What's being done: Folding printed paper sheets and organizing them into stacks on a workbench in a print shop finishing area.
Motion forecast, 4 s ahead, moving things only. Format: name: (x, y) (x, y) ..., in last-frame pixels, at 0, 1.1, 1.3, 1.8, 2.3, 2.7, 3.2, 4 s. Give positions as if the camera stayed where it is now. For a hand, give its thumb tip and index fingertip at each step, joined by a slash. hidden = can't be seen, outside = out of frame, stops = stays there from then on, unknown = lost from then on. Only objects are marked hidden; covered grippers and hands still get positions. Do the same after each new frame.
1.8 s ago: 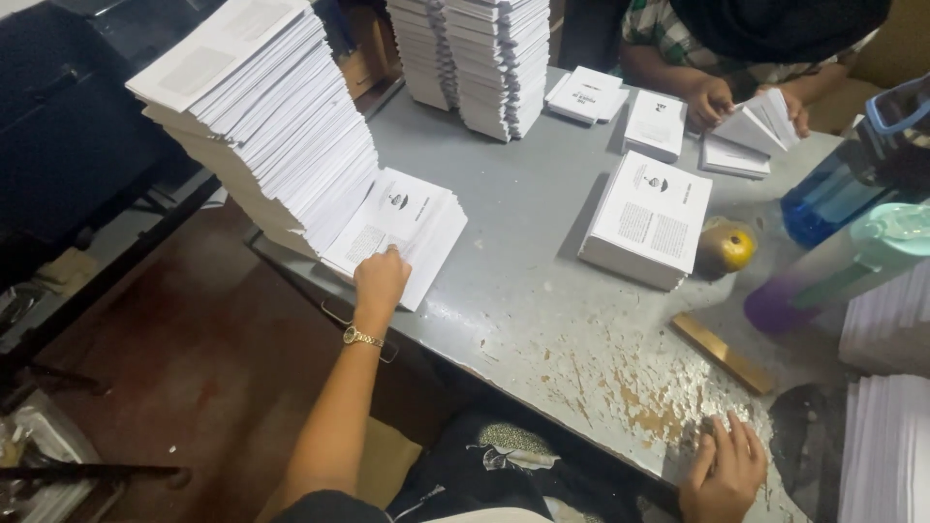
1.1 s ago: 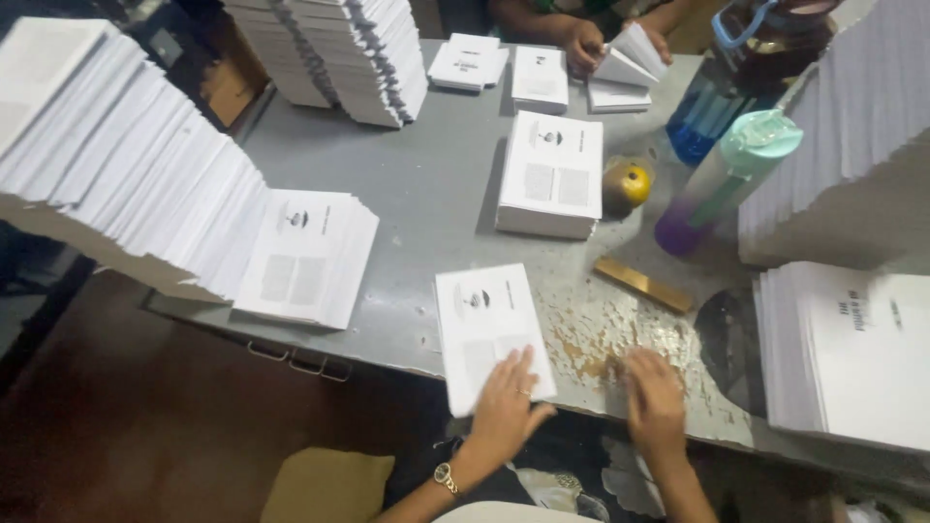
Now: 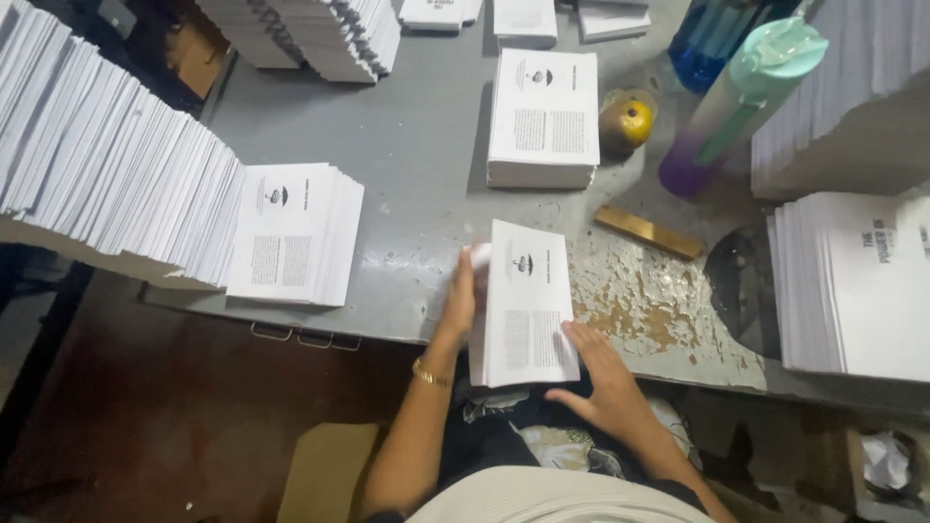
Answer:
folded printed sheets with umbrella picture: (529, 304) (567, 296) (562, 309) (566, 307) (558, 311) (555, 308) (561, 303) (563, 325)
left hand: (476, 259)/(477, 241) (593, 307)/(588, 278) (547, 309)/(550, 298) (508, 343)/(501, 328) (524, 313)/(520, 315) (522, 318)/(511, 314) (518, 310)/(504, 301) (512, 321)/(507, 315)
right hand: (547, 398)/(565, 329) (610, 370)/(607, 311) (608, 350)/(619, 315) (616, 348)/(629, 328) (579, 358)/(560, 331) (604, 357)/(618, 313) (602, 320)/(622, 301) (629, 357)/(630, 349)

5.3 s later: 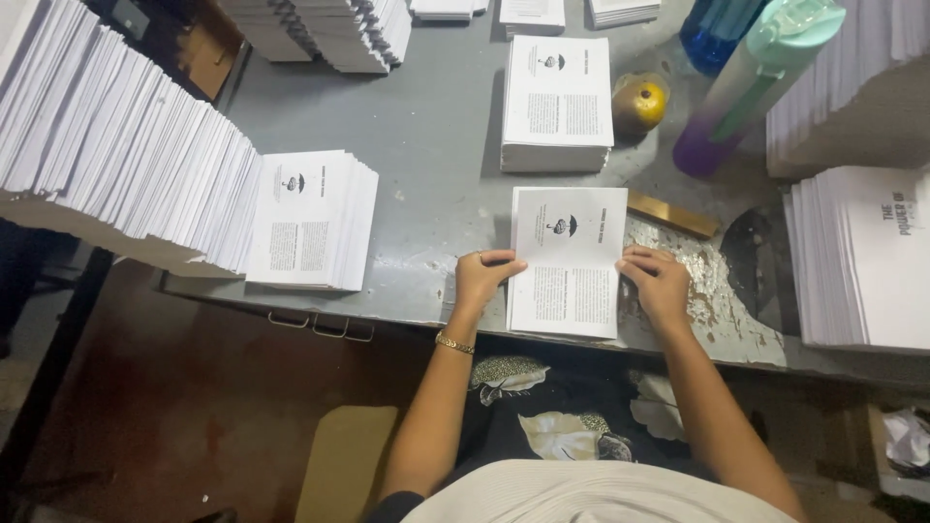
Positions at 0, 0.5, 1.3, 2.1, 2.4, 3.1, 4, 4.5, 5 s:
wooden creasing block: (668, 214) (668, 214) (668, 214) (668, 214) (668, 214) (668, 214) (668, 214) (658, 214) (654, 287)
left hand: (527, 266)/(512, 254) (525, 259)/(513, 252) (522, 260)/(506, 245) (560, 287)/(598, 278) (556, 290)/(596, 277) (553, 289)/(592, 277) (557, 288)/(593, 273) (580, 310)/(594, 275) (578, 311)/(593, 272)
right hand: (618, 266)/(623, 258) (617, 263)/(623, 258) (614, 264)/(619, 259) (611, 267)/(621, 256) (612, 270)/(618, 267) (608, 259)/(613, 253) (616, 286)/(612, 285) (640, 220)/(644, 200) (629, 302)/(615, 280)

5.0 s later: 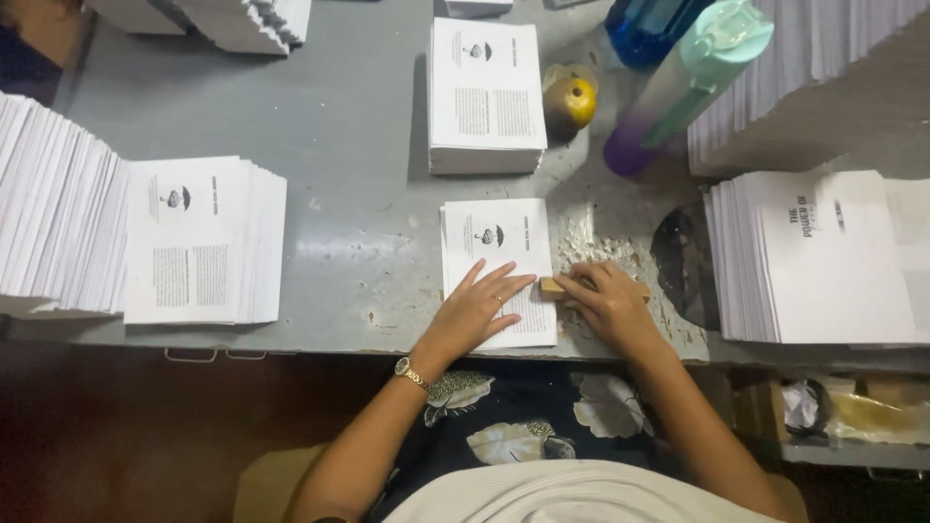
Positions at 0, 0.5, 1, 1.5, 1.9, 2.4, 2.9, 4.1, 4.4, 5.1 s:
folded printed sheets with umbrella picture: (498, 273) (501, 274) (503, 277) (503, 274) (507, 284) (491, 233) (500, 78) (491, 83) stops
wooden creasing block: (593, 289) (606, 306) (590, 242) (584, 208) (619, 237) (617, 247) stops
left hand: (522, 321)/(534, 280) (523, 325)/(534, 287) (525, 323)/(536, 282) (524, 325)/(537, 282) (525, 354)/(521, 309) (418, 298)/(429, 285) (483, 133)/(507, 105) (343, 190)/(328, 167) (240, 260)/(215, 255) (223, 295)/(213, 277)
right hand: (570, 306)/(555, 284) (586, 318)/(567, 302) (575, 235)/(568, 231) (561, 193)/(562, 183) (598, 255)/(610, 205) (621, 307)/(632, 280) (621, 305)/(625, 282) stops

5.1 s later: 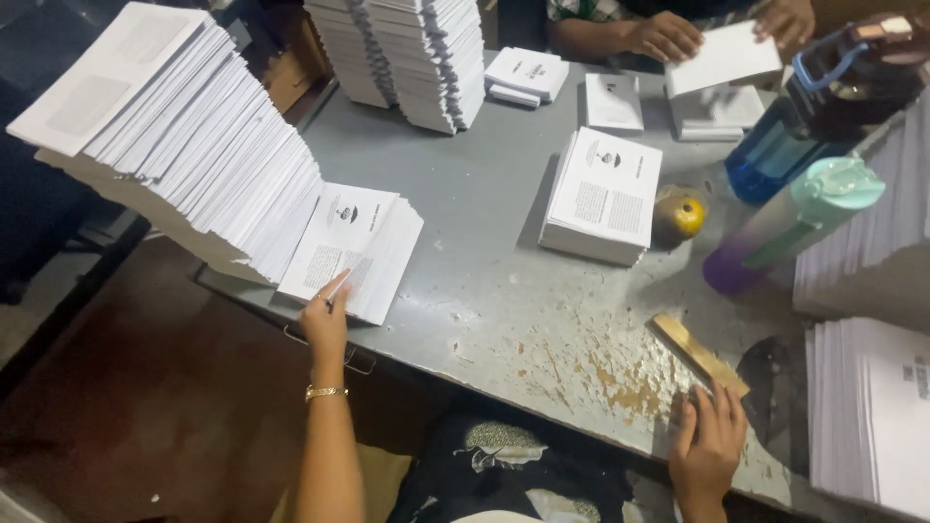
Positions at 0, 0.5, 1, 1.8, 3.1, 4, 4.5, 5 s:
folded printed sheets with umbrella picture: (339, 248) (501, 325) (534, 360) (536, 364) (545, 394) (571, 354) (571, 342) (570, 339)
wooden creasing block: (699, 356) (699, 356) (699, 356) (699, 356) (699, 356) (699, 356) (681, 359) (651, 360)
left hand: (350, 291)/(349, 275) (537, 388)/(544, 353) (532, 355)/(536, 337) (468, 361)/(466, 385) (509, 393)/(507, 389) (540, 359)/(519, 311) (589, 423)/(594, 405) (598, 430)/(603, 417)
right hand: (693, 407)/(698, 388) (683, 411)/(686, 389) (576, 416)/(578, 392) (582, 410)/(578, 387) (602, 409)/(605, 400) (635, 365)/(644, 353) (663, 372)/(667, 348) (641, 375)/(632, 337)

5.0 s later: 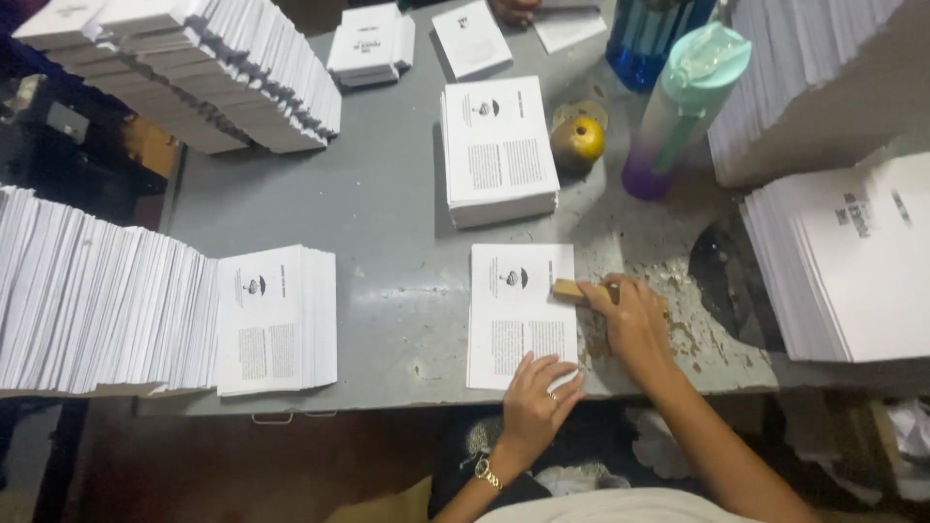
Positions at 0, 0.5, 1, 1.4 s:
wooden creasing block: (607, 296) (620, 236) (633, 243) (633, 243)
left hand: (583, 390)/(582, 376) (592, 394)/(584, 380) (590, 389)/(582, 354) (588, 365)/(600, 334)
right hand: (606, 312)/(581, 282) (614, 255)/(603, 225) (538, 299)/(531, 259) (510, 305)/(494, 281)

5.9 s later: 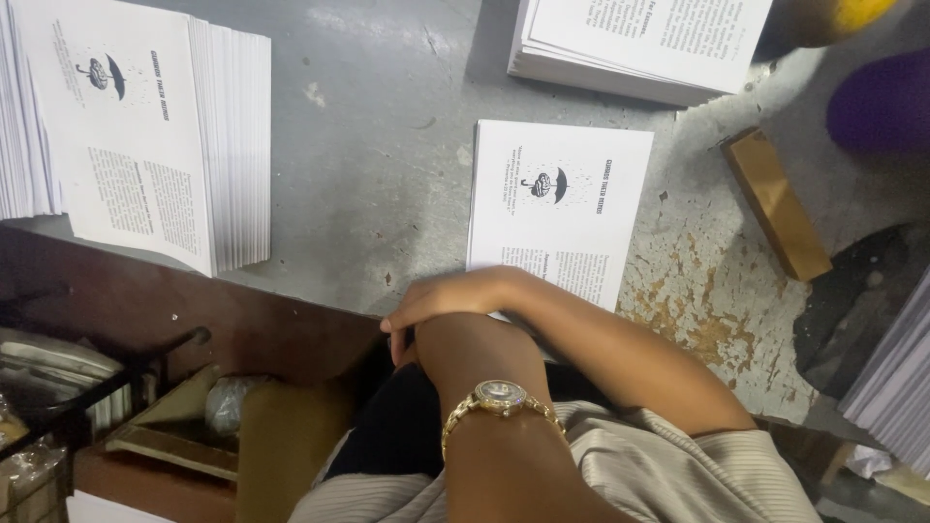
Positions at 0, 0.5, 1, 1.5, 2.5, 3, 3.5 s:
folded printed sheets with umbrella picture: (557, 221) (557, 221) (557, 221) (557, 221) (544, 152) (515, 48) outside
right hand: (381, 330)/(400, 371) (403, 341)/(393, 361) (398, 339)/(393, 364) (408, 411)/(390, 376) (565, 332)/(578, 308) (717, 327)/(756, 313) (736, 347)/(745, 334)

